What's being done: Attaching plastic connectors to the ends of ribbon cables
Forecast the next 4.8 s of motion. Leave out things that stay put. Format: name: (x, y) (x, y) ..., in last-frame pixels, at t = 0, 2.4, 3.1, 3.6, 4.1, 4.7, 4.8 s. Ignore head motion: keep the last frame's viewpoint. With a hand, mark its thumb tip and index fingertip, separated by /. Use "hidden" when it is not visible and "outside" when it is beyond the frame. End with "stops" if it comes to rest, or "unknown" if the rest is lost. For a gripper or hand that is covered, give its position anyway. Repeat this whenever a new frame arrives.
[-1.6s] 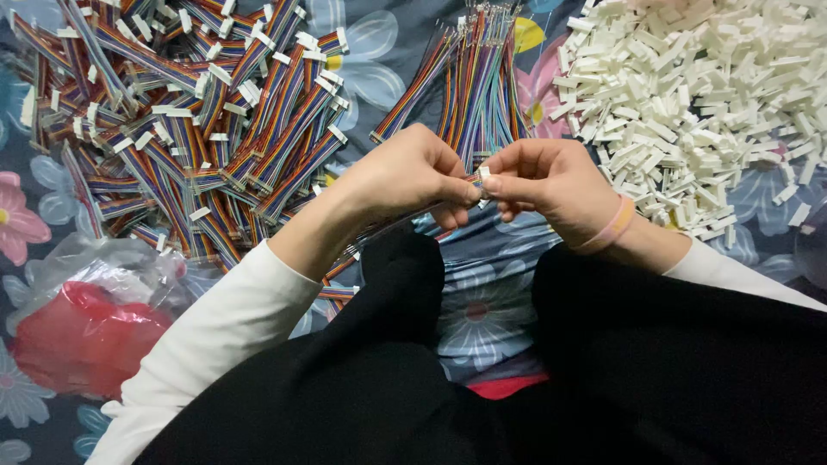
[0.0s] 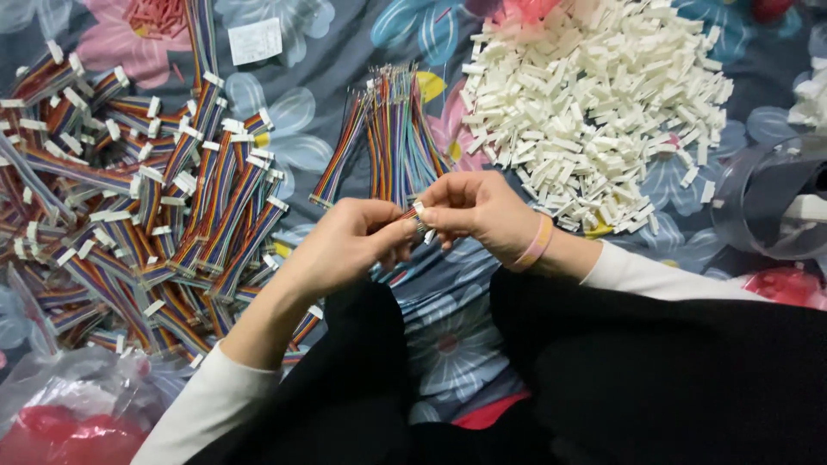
rainbow ribbon cable: (388, 232) (204, 300) stops
white plastic connector: (419, 208) (263, 266) stops
rainbow ribbon cable: hidden hidden hidden (380, 159) (378, 170) (390, 190) (386, 182)
left hand: (418, 225)/(418, 244) (300, 19)/(260, 38) (390, 190)/(371, 156) (383, 173)/(377, 181) (383, 187)/(377, 195) (408, 217)/(409, 228) (410, 214)/(408, 229)
right hand: (430, 213)/(428, 202) (767, 152)/(605, 14) (501, 117)/(520, 70) (523, 94)/(526, 92) (538, 76)/(533, 79) (445, 180)/(443, 207) (428, 221)/(431, 239)

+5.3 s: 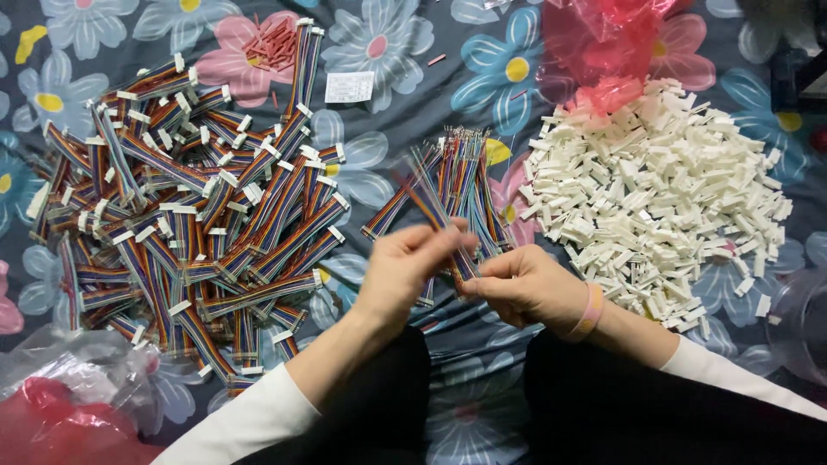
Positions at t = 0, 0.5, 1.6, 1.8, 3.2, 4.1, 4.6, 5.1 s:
rainbow ribbon cable: (441, 220) (441, 251) (448, 241) (443, 249) (452, 324) (450, 306) (443, 305) (409, 271)
left hand: (468, 237)/(464, 255) (433, 194)/(443, 196) (458, 218)/(459, 227) (426, 184)/(437, 180) (500, 271)/(504, 271) (487, 256)/(495, 252) (488, 255)/(493, 251) (453, 233)/(461, 235)
right hand: (469, 285)/(481, 302) (459, 319)/(480, 334) (469, 313)/(489, 323) (468, 319)/(481, 328) (491, 237)/(481, 248) (497, 224)/(522, 261) (497, 225)/(516, 261) (504, 239)/(485, 233)

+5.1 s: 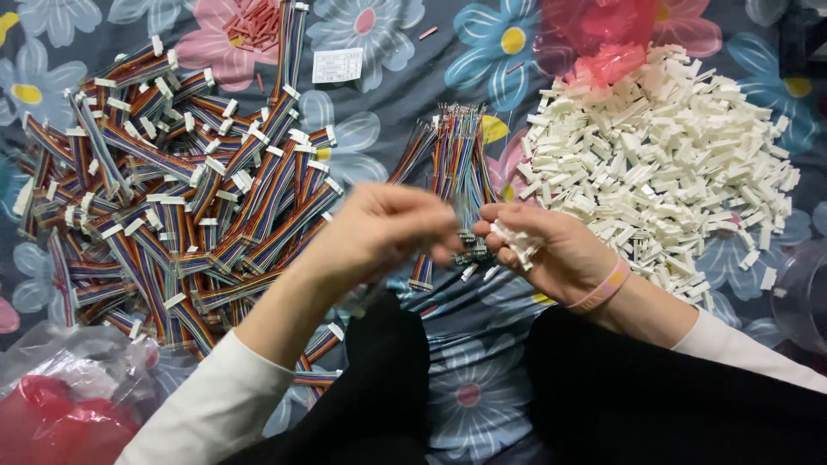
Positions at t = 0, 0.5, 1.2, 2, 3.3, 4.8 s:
rainbow ribbon cable: (403, 258) (408, 298) (409, 298) (412, 295) (396, 290) (399, 292)
white plastic connector: hidden (497, 236) (478, 252) (483, 254) (471, 259) (471, 264)
handful of white plastic connectors: (517, 243) (520, 265) (517, 271) (514, 269) (517, 279) (508, 260)
left hand: (448, 217)/(456, 218) (466, 270)/(476, 265) (464, 273)/(473, 268) (469, 272)/(479, 267) (455, 278)/(457, 281) (448, 280)/(451, 291)
right hand: (502, 220)/(482, 215) (485, 243)/(473, 231) (485, 254)/(465, 235) (480, 256)/(466, 231) (475, 263)/(458, 249) (469, 271)/(466, 260)

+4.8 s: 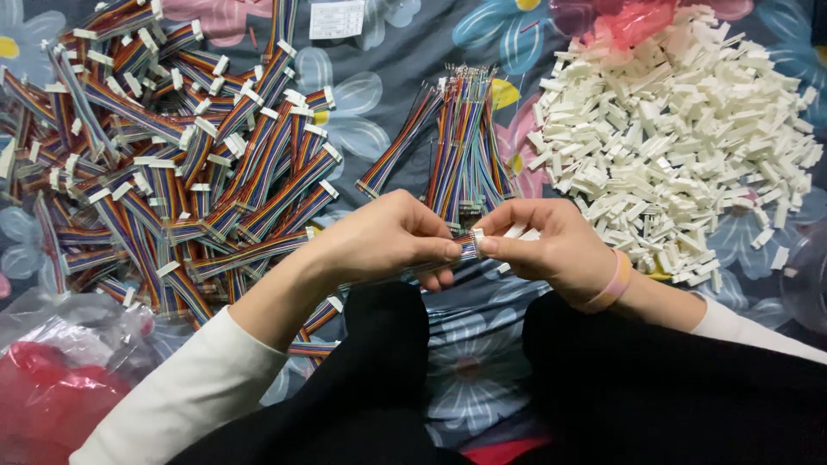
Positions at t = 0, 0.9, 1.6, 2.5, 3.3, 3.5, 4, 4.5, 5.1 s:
rainbow ribbon cable: (403, 267) (418, 245) (407, 213) (238, 178) stops
white plastic connector: (478, 240) (484, 219) (491, 215) (302, 166) stops
rainbow ribbon cable: (397, 143) (397, 143) (397, 143) (395, 150) (476, 183) (446, 171) (446, 192) (467, 274) (454, 276)
handful of white plastic connectors: (519, 236) (528, 221) hidden hidden hidden hidden hidden hidden hidden
left hand: (456, 255)/(459, 267) (471, 234)/(463, 248) (475, 222)/(464, 223) (393, 185)/(372, 190) (483, 213)/(482, 220) (468, 170)/(475, 168) (434, 125)/(442, 125) (496, 226)/(503, 232) (517, 221)/(518, 226)
right hand: (478, 247)/(475, 235) (485, 224)/(484, 215) (493, 218)/(485, 214) (477, 215)/(462, 225) (467, 244)/(488, 272) (462, 250)/(485, 276) (462, 280)/(490, 296) (493, 197)/(487, 194) (503, 187)/(492, 193)

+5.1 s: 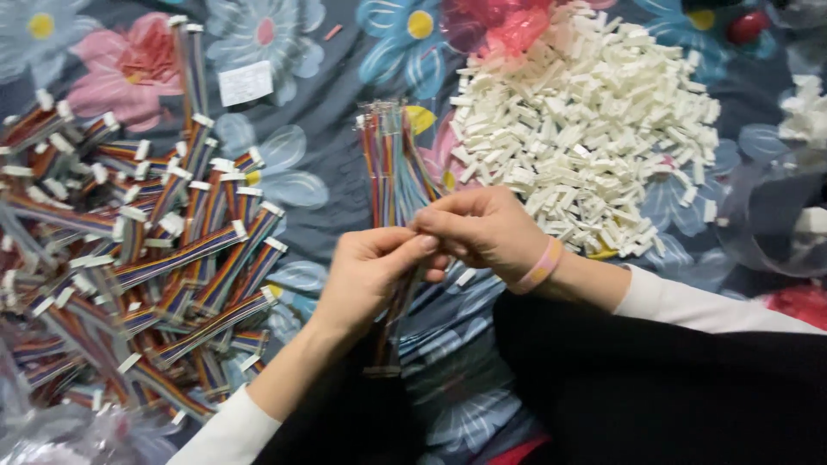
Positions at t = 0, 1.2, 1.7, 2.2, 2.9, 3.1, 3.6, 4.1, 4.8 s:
rainbow ribbon cable: (394, 307) (343, 278) (364, 299) (350, 309) (335, 307) (334, 307) (336, 314) (342, 328) (343, 306)
white plastic connector: hidden hidden (416, 244) (425, 255) (419, 262) stops
handful of white plastic connectors: hidden (466, 247) (477, 262) (483, 262) (480, 264) (479, 265) (466, 248) stops
left hand: (441, 242)/(444, 245) (394, 230)/(405, 232) (417, 264)/(429, 258) (414, 289)/(418, 290) (407, 281)/(410, 287) (407, 283)/(409, 287) (410, 289)/(406, 297) (418, 290)/(414, 297) (411, 280)/(414, 291)
right hand: (422, 212)/(417, 218) (435, 215)/(423, 218) (432, 255)/(414, 247) (437, 261)/(423, 254) (434, 261)/(416, 257) (436, 260)/(418, 256) (428, 269)/(415, 259) (423, 273)/(420, 266) (420, 271)/(418, 260)

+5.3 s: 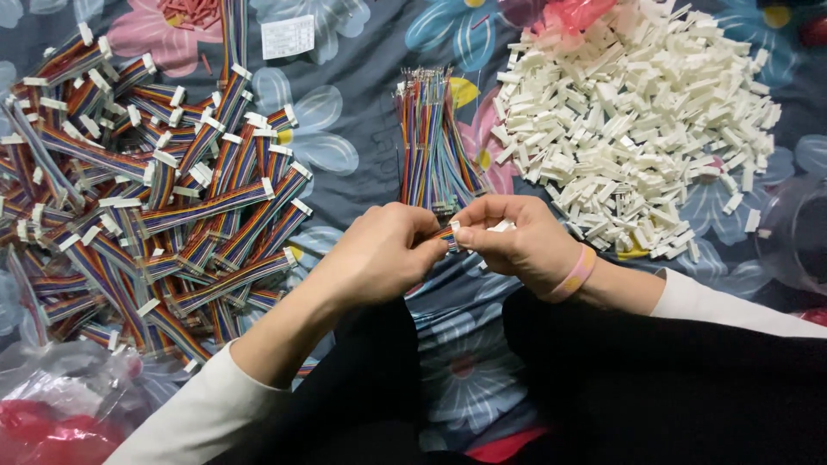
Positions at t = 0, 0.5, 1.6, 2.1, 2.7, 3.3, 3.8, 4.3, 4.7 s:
rainbow ribbon cable: (388, 248) hidden (221, 236) stops
white plastic connector: (456, 230) hidden (278, 201) stops
rainbow ribbon cable: hidden hidden (430, 196) (415, 237) (437, 282) (435, 286) (429, 275) (364, 223) (390, 291)
handful of white plastic connectors: (501, 227) hidden hidden hidden hidden hidden hidden (500, 232) (487, 244)
left hand: (446, 242)/(436, 260) (359, 215)/(341, 198) (449, 202)/(452, 211) (423, 173)/(433, 179) (466, 237)/(472, 233) (474, 237)/(473, 243) (473, 225)/(479, 233) (395, 166)/(406, 178) (444, 261)/(458, 262)
right hand: (458, 239)/(457, 230) (474, 177)/(464, 199) (454, 266)/(456, 272) (454, 244)/(461, 263) (466, 197)/(472, 223) (452, 194)/(460, 227) (457, 181)/(454, 207) (476, 211)/(447, 206) (464, 254)/(445, 229)

